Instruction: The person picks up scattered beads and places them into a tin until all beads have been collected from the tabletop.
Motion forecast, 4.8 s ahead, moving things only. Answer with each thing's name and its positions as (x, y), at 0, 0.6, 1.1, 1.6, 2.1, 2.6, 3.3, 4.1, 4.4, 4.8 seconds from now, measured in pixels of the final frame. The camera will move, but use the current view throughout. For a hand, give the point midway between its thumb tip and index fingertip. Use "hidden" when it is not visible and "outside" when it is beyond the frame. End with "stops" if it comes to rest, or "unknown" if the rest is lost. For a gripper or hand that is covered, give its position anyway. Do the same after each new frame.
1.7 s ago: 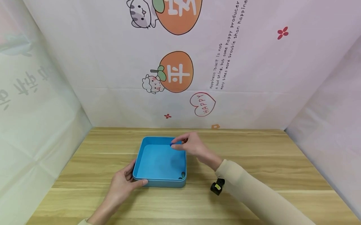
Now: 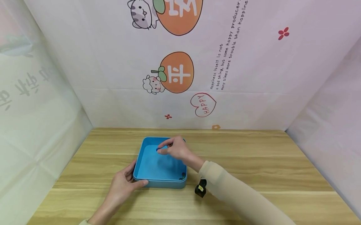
dark blue bead: (157, 149) (158, 150) (162, 160) (162, 160) (162, 160) (162, 160) (162, 160) hidden hidden hidden
right hand: (161, 150) (162, 150) (171, 142) (196, 144) (208, 151) (214, 155) (216, 159) (217, 163) stops

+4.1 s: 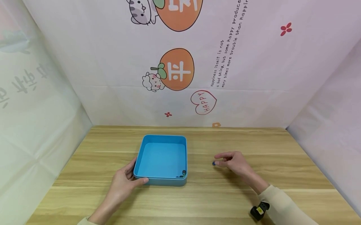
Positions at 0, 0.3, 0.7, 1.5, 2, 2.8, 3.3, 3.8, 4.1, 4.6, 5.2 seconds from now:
blue glass bead: (214, 163) (214, 163) (214, 164) (214, 163) (213, 164) (214, 164) (215, 160) (215, 158) (215, 156) (213, 153) (208, 149)
right hand: (218, 161) (218, 161) (218, 162) (217, 163) (218, 165) (218, 164) (219, 162) (219, 159) (219, 157) (217, 154) (212, 150)

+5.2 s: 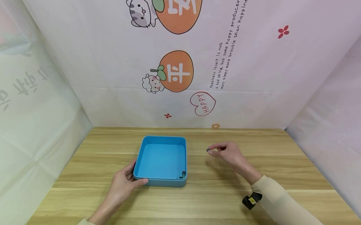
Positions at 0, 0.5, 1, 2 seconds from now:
blue glass bead: (208, 150) (200, 146) (185, 145) (161, 151)
right hand: (212, 151) (204, 147) (189, 146) (165, 152)

